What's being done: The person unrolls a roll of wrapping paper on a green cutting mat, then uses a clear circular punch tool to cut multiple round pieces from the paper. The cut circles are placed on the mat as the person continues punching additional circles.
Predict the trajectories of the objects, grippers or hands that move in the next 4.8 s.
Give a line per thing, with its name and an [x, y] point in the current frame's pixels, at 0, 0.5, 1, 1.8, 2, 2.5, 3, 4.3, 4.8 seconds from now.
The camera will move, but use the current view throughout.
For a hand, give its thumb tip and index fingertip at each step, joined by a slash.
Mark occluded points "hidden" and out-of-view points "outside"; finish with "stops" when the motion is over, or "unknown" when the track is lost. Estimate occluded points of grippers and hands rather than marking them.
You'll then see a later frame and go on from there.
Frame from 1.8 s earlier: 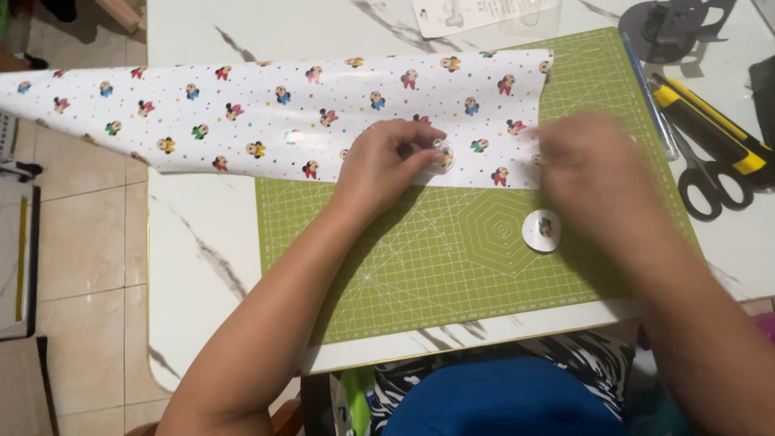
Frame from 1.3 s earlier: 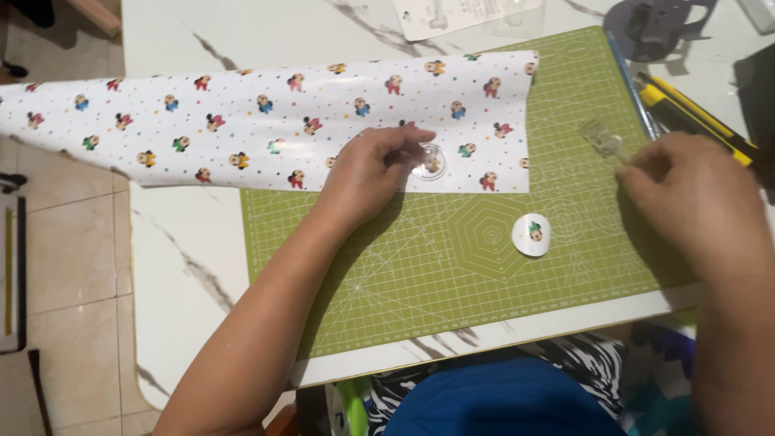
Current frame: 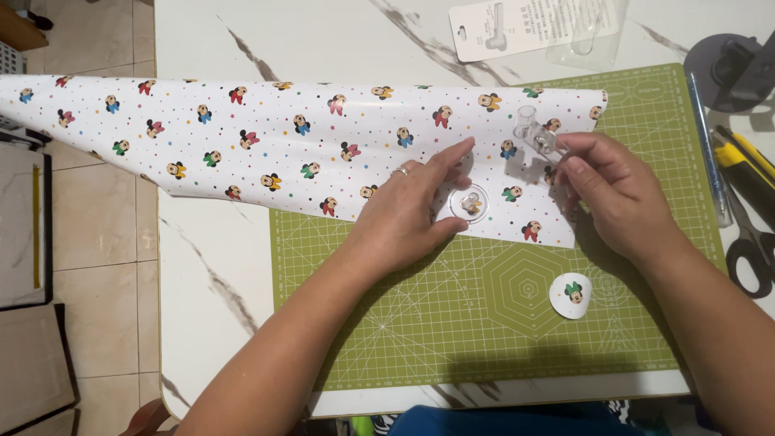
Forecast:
clear plastic circle cutter arm: [540, 138] [540, 144] [541, 146] [533, 161] [510, 203] [509, 204] [504, 204] [506, 208] [497, 225]
left hand: [463, 228]/[468, 138] [463, 232]/[468, 141] [464, 233]/[470, 139] [463, 234]/[469, 138] [464, 233]/[471, 137] [475, 223]/[470, 164] [477, 202]/[468, 179] [452, 230]/[467, 195] [451, 231]/[469, 192]
right hand: [572, 167]/[556, 151] [570, 175]/[558, 153] [571, 175]/[558, 152] [559, 184]/[548, 159] [548, 206]/[531, 180] [526, 217]/[512, 191] [523, 216]/[509, 193] [552, 249]/[529, 212] [532, 295]/[520, 243]

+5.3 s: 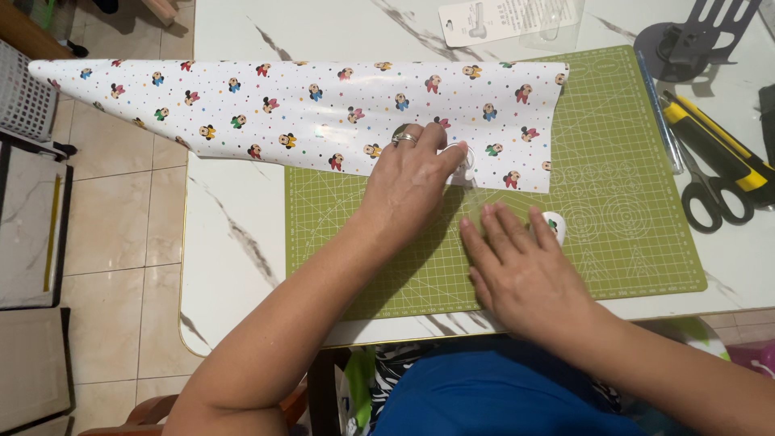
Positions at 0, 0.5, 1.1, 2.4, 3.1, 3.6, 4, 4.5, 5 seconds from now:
clear plastic circle cutter arm: [467, 196] [452, 200] [450, 181] [420, 149] [420, 146] [427, 132] [423, 124] [432, 130] [433, 127]
clear round cutter base: [458, 161] [457, 162] [458, 164] [445, 147] [452, 153] stops
left hand: [437, 170]/[458, 149] [440, 190]/[458, 148] [438, 177]/[455, 153] [440, 167]/[440, 166] [435, 178]/[451, 142] stops
right hand: [473, 271]/[470, 220] [446, 283]/[440, 236] [412, 265]/[403, 229] [412, 162]/[401, 164] [391, 155]/[382, 127] [406, 124]/[404, 112] [422, 103]/[411, 92] [443, 129]/[405, 113] [447, 117]/[411, 107]

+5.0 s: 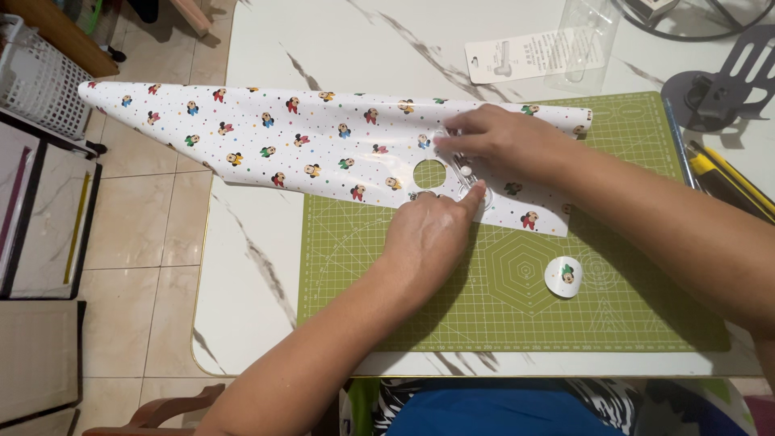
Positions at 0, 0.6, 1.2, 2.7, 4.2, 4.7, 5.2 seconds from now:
clear plastic circle cutter arm: [459, 166] [453, 159] [454, 159] [504, 179] [481, 233] [466, 240] [480, 232]
left hand: [456, 215]/[478, 178] [454, 213]/[476, 178] [455, 212]/[475, 176] [464, 213]/[478, 189] [455, 225]/[480, 183] [462, 211]/[476, 189] [441, 190]/[459, 170]
right hand: [473, 157]/[439, 145] [496, 132]/[498, 101] [490, 121]/[495, 72] [530, 177]/[516, 149] [476, 297]/[485, 272] [479, 219]/[505, 204] [501, 184]/[508, 184]

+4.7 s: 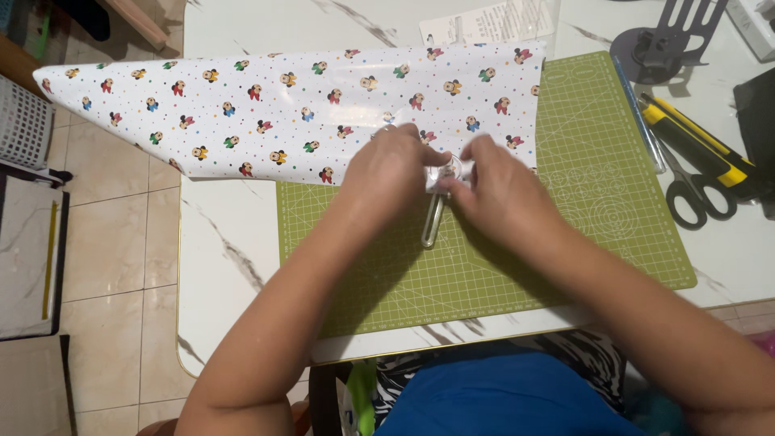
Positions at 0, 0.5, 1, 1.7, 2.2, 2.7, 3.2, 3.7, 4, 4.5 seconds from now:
clear plastic circle cutter arm: [436, 211] [449, 202] [538, 139] [540, 133] [539, 134] [538, 135] [537, 134] [535, 143] [539, 147] [547, 152]
clear round cutter base: [447, 171] [452, 159] [495, 129] [495, 125] [495, 125] [494, 125] [493, 125] [490, 131] [496, 133] [503, 147]
paper circle with yellow-bow Minnie: hidden hidden [448, 163] [442, 163] [423, 132] [441, 142] [440, 135] [438, 127] [427, 146] [453, 165]
left hand: [428, 182]/[440, 160] [408, 165]/[424, 144] [453, 189]/[454, 152] [454, 170]/[452, 159] [425, 146]/[430, 136] [440, 147]/[437, 129] [452, 172]/[462, 149] [442, 107]/[458, 115] [421, 112]/[434, 142] [456, 145]/[516, 125]
right hand: [445, 188]/[470, 171] [463, 152]/[471, 152] [524, 113]/[520, 121] [523, 111]/[518, 116] [522, 110]/[520, 116] [525, 111]/[523, 117] [522, 111]/[519, 117] [522, 114]/[516, 121] [526, 116]/[516, 123] [530, 112]/[515, 120]

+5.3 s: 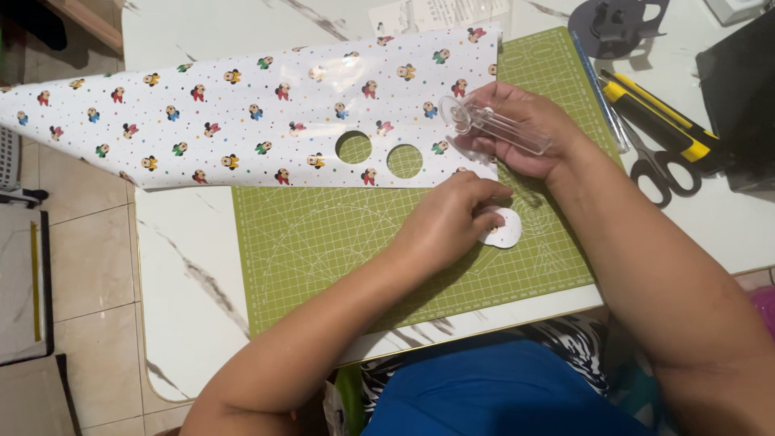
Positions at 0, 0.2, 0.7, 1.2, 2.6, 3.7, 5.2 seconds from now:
clear plastic circle cutter arm: [504, 128] [503, 128] [510, 120] [512, 131] [467, 156] stops
clear round cutter base: [455, 115] [454, 114] [461, 107] [465, 103] [436, 153] stops
left hand: [503, 223]/[508, 194] [509, 238]/[504, 202] [504, 222]/[495, 205] [428, 172]/[421, 122] [434, 175]/[423, 140] [432, 175]/[421, 142] [442, 136]/[424, 150]
right hand: [485, 97]/[484, 102] [486, 98]/[484, 103] [489, 87]/[480, 97] [486, 84]/[479, 88] [481, 170]/[490, 150] stops

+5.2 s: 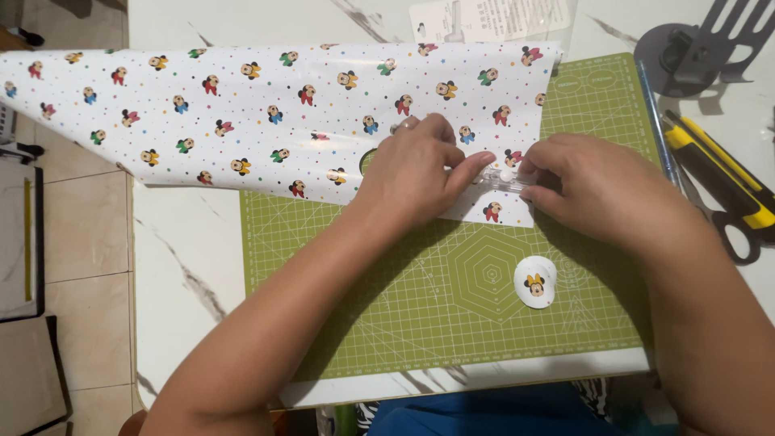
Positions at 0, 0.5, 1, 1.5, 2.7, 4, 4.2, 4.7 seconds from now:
clear plastic circle cutter arm: [504, 180] [506, 180] [506, 177] [507, 175] [489, 209] [459, 189] [463, 178] hidden
left hand: [485, 160]/[460, 169] [490, 160]/[475, 153] [486, 164]/[470, 159] [474, 171]/[474, 167] [466, 184]/[481, 163] [457, 181]/[476, 165] [454, 167]/[475, 169] [456, 173]/[456, 178]
right hand: [526, 196]/[538, 179] [525, 195]/[529, 176] [525, 191]/[529, 175] [524, 190]/[533, 178] [504, 229]/[488, 189] [474, 208]/[479, 200] [520, 102]/[539, 89] [419, 155]/[405, 155]

